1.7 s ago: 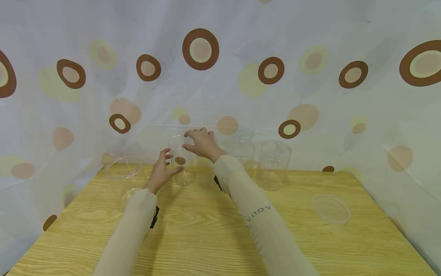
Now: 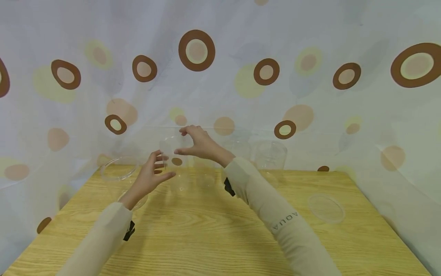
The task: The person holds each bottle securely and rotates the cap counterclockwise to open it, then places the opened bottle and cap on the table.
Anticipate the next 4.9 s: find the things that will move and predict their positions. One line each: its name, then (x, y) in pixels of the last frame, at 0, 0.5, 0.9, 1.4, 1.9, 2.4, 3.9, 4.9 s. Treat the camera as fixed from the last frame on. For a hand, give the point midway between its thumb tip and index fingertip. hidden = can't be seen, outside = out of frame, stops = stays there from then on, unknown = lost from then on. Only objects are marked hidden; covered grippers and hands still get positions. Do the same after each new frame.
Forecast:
slim clear plastic bottle: (176, 166) (187, 176) (200, 182) (209, 185) (216, 188) (222, 190) (226, 193) (227, 193)
small clear plastic screw cap: (173, 143) (185, 152) (198, 157) (208, 161) (216, 163) (222, 164) (229, 168) (230, 166)
left hand: (177, 160) (188, 168) (200, 173) (211, 176) (221, 179) (225, 180) (229, 182) (232, 181)
right hand: (184, 141) (195, 149) (205, 155) (215, 158) (222, 159) (227, 161) (233, 166) (235, 162)

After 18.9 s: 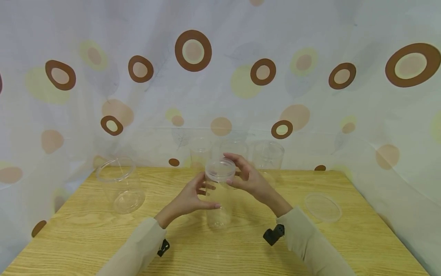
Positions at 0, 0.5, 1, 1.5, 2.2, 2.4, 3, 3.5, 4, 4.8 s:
slim clear plastic bottle: (219, 199) (219, 198) (218, 199) (211, 196) (186, 182) (181, 178) (169, 168) stops
small clear plastic screw cap: (220, 169) (220, 169) (221, 167) (234, 163) (261, 173) (267, 177) (282, 187) (288, 196) (288, 201) (289, 203)
left hand: (223, 186) (223, 185) (223, 187) (217, 187) (193, 175) (188, 172) (175, 162) (171, 161) (172, 161) (170, 157)
right hand: (229, 166) (228, 167) (229, 163) (241, 161) (266, 171) (272, 174) (284, 183) (287, 192) (286, 197) (285, 197)

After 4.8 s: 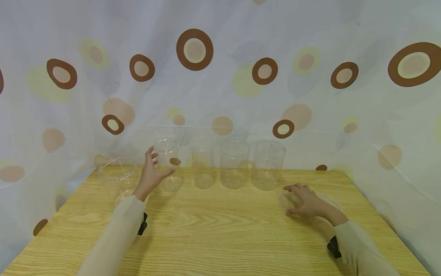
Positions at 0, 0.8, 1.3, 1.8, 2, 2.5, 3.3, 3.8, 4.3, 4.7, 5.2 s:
slim clear plastic bottle with cap: (203, 163) (203, 163) (203, 163) (203, 163) (203, 163) (203, 163) (203, 163) (203, 163) (202, 163) (204, 165) (209, 170)
left hand: (171, 156) (168, 144) (181, 144) (196, 153) (199, 157) (203, 160) (204, 158) (206, 158) (206, 157) (207, 159) (210, 164)
right hand: (287, 197) (284, 169) (269, 155) (250, 152) (243, 151) (229, 148) (216, 142) (214, 143) (214, 143) (216, 143) (218, 146)

